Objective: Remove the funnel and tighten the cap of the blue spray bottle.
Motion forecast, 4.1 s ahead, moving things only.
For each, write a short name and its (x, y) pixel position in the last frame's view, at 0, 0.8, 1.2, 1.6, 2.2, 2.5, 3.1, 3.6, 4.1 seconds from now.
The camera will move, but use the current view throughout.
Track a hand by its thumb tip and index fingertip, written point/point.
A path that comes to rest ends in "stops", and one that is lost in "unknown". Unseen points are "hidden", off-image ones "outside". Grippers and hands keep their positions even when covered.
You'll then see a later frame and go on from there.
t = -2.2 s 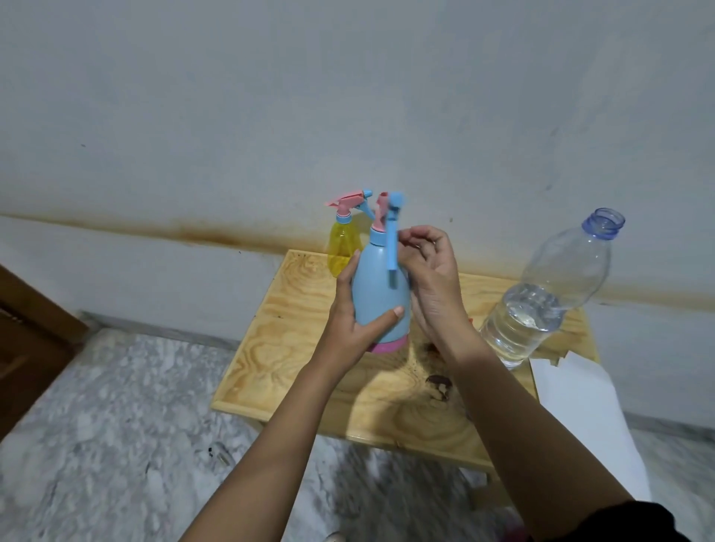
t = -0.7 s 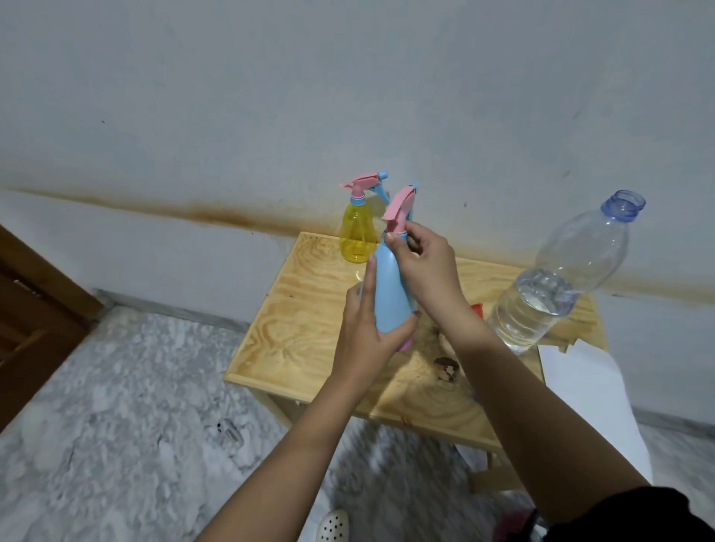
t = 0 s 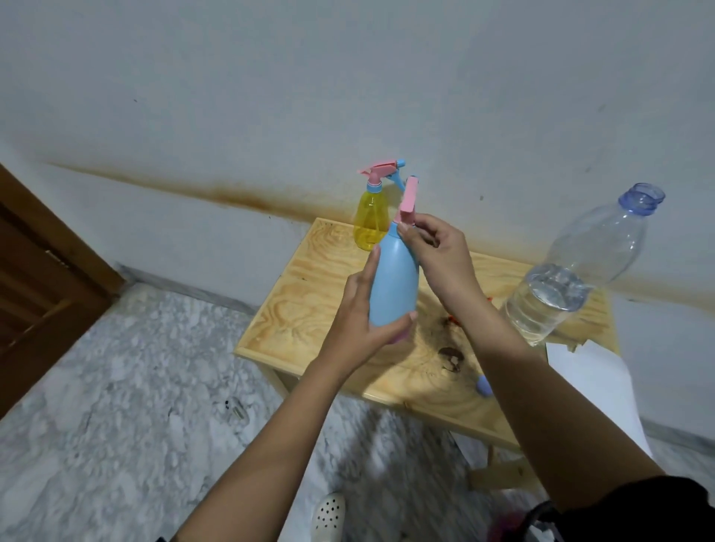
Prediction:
blue spray bottle: (394, 282) (396, 304) (396, 347) (382, 396) (370, 401) (372, 404) (374, 385) (419, 308) (419, 265)
left hand: (415, 315)/(374, 244) (418, 326)/(381, 260) (345, 326)/(332, 322) (317, 352)/(303, 355) (315, 352)/(304, 350) (317, 352)/(306, 350) (323, 350)/(313, 351) (412, 321)/(405, 279) (439, 281)/(422, 250)
right hand: (398, 224)/(393, 222) (402, 210)/(401, 221) (388, 262)/(387, 271) (363, 317)/(368, 331) (362, 323)/(360, 333) (362, 323)/(363, 330) (362, 313)/(368, 320) (429, 237)/(434, 234) (421, 217)/(449, 211)

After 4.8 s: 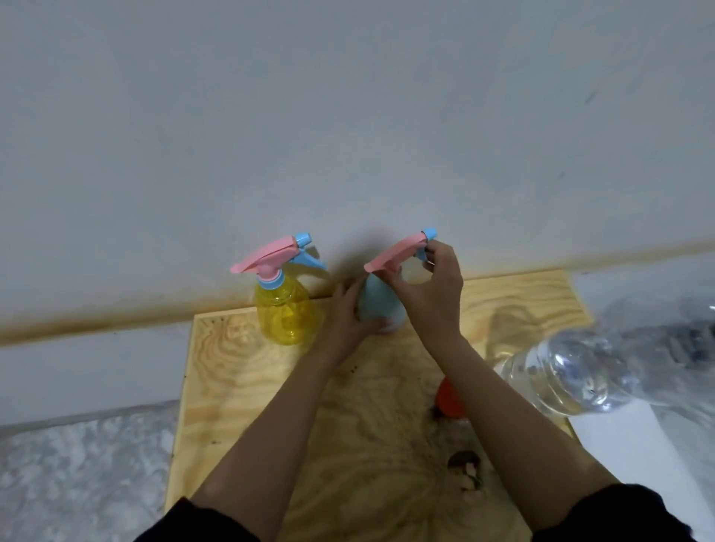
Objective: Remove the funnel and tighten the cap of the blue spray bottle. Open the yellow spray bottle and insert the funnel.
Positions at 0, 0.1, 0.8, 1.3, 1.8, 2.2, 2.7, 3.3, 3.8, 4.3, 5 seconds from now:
yellow translucent bottle: (286, 313) (286, 313) (286, 313) (286, 313) (286, 303) (299, 329) (383, 438) (411, 493) (410, 482) (407, 484) (388, 476)
pink and blue spray head with tube: (274, 256) (274, 256) (274, 256) (274, 256) (277, 247) (301, 261) (399, 377) (419, 441) (412, 447) (433, 451) (441, 408)
left hand: (396, 323)/(367, 279) (394, 317)/(367, 276) (383, 316)/(361, 290) (297, 348)/(264, 338) (302, 312)/(282, 285) (314, 339)/(281, 295) (414, 460)/(361, 400) (439, 509)/(387, 438) (446, 516)/(389, 435) (442, 516)/(391, 436) (423, 519)/(368, 443)
right hand: (381, 268)/(416, 245) (380, 262)/(415, 241) (387, 264)/(414, 245) (349, 330)/(354, 309) (271, 285)/(282, 266) (275, 294)/(296, 281) (368, 405)/(381, 384) (387, 469)/(404, 423) (401, 456)/(421, 432) (414, 457)/(415, 426) (414, 433)/(409, 401)

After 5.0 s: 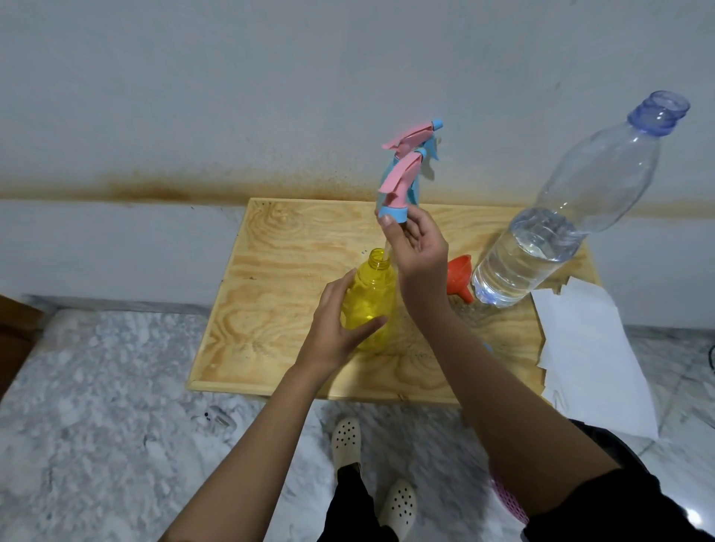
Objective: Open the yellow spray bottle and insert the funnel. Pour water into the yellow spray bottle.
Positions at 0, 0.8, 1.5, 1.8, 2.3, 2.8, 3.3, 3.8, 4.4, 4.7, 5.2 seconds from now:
yellow translucent bottle: (371, 300) (351, 303) (349, 302) (350, 305) stops
pink and blue spray head with tube: (400, 183) (396, 233) (372, 265) stops
red plastic funnel: (459, 277) (459, 277) (459, 277) (459, 277) (446, 273) (409, 230) (350, 251) (349, 255) (346, 261) stops
left hand: (388, 313)/(359, 268) (364, 318)/(334, 273) (362, 317)/(334, 272) (363, 320)/(333, 275) (362, 319)/(332, 274) (363, 321)/(332, 277) (362, 319)/(331, 275) (365, 318)/(332, 277) (359, 339)/(325, 310) (420, 355)/(394, 326) (628, 221)/(564, 138)
right hand: (385, 222)/(388, 212) (389, 250)/(392, 262) (375, 283)/(384, 273) (423, 270)/(455, 245) (421, 273)/(470, 246) (396, 234)/(428, 208) (332, 280)/(363, 218) (331, 283)/(367, 215) (382, 316)/(418, 257) (471, 352)/(497, 309) (511, 279)/(576, 228)

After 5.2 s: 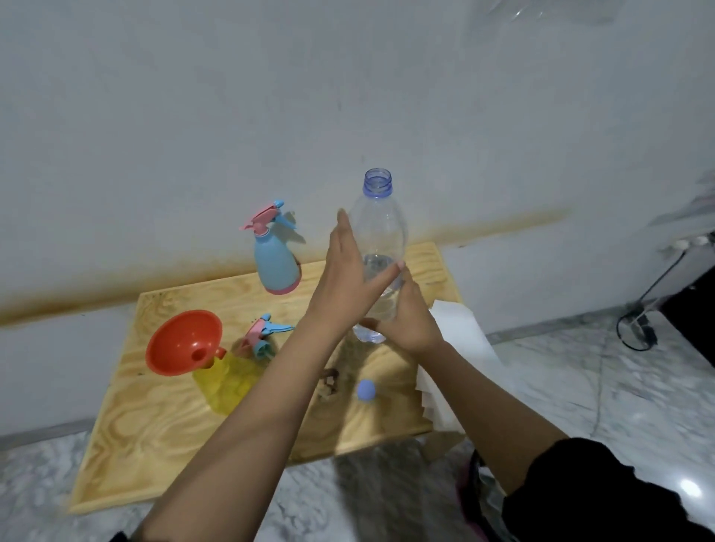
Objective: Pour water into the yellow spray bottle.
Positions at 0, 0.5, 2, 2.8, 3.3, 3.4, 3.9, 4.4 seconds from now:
large clear water bottle: (378, 255) (371, 253) (348, 327) (350, 325) (353, 321) (353, 321) (346, 323) (335, 326)
left hand: (400, 259)/(340, 206) (395, 251)/(334, 202) (288, 341)/(251, 339) (284, 342)/(258, 343) (289, 341)/(265, 345) (288, 341)/(264, 346) (281, 342)/(256, 347) (290, 315)/(246, 304)
right hand: (356, 320)/(402, 264) (352, 311)/(387, 260) (383, 364)/(341, 291) (384, 354)/(333, 285) (391, 347)/(335, 281) (390, 348)/(334, 281) (382, 354)/(330, 283) (367, 371)/(344, 288)

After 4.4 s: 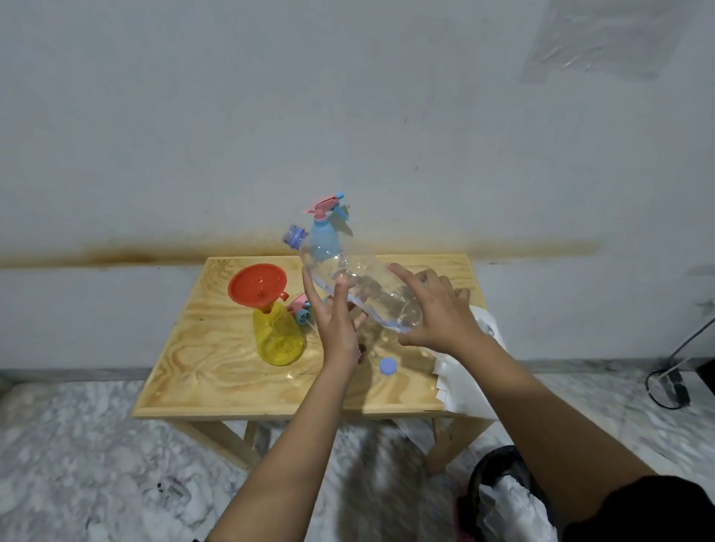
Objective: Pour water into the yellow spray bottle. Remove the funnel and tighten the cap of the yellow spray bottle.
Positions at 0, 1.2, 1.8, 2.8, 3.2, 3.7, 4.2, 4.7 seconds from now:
large clear water bottle: (378, 291) (419, 239) stops
left hand: (346, 272)/(312, 261) (430, 235)/(403, 192) (437, 242)/(409, 195) (363, 329)/(343, 310) (280, 343)/(242, 329) (277, 325)/(258, 305) (278, 321)/(260, 295) (279, 320)/(260, 297)
right hand: (398, 334)/(390, 262) (405, 281)/(428, 232) (406, 285)/(435, 237) (404, 327)/(414, 303) (277, 317)/(313, 271) (231, 301)/(277, 252) (228, 296)/(273, 250) (226, 296)/(268, 251)

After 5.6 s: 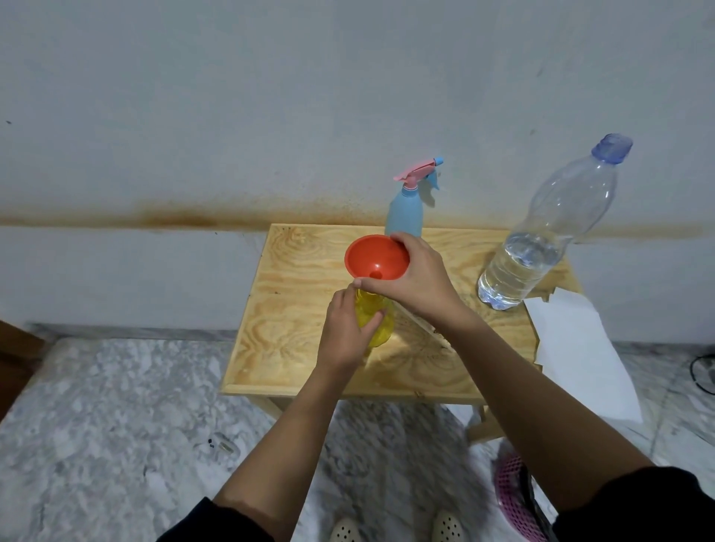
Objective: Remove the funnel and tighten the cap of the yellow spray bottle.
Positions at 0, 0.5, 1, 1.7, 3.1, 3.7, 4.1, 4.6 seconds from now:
yellow translucent bottle: (374, 317) (374, 312) (372, 313) (374, 311) (360, 322) (360, 314) (358, 319) (369, 302)
pink and blue spray head with tube: (389, 280) (389, 280) (389, 280) (389, 280) (422, 133) (362, 222) (366, 230) (373, 206)
red plastic funnel: (377, 259) (395, 237) (448, 277) (469, 275) stops
left hand: (381, 306)/(359, 280) (385, 307)/(364, 281) (390, 311)/(357, 281) (391, 312)/(361, 278) (382, 329)/(337, 275) (376, 318)/(331, 257) (377, 322)/(338, 258) (380, 308)/(339, 247)
right hand: (351, 279)/(386, 232) (375, 252)/(402, 215) (430, 289)/(455, 261) (408, 274)/(412, 260) (412, 147)/(406, 148) (360, 240)/(351, 237) (363, 246)/(357, 243) (369, 230)/(359, 231)

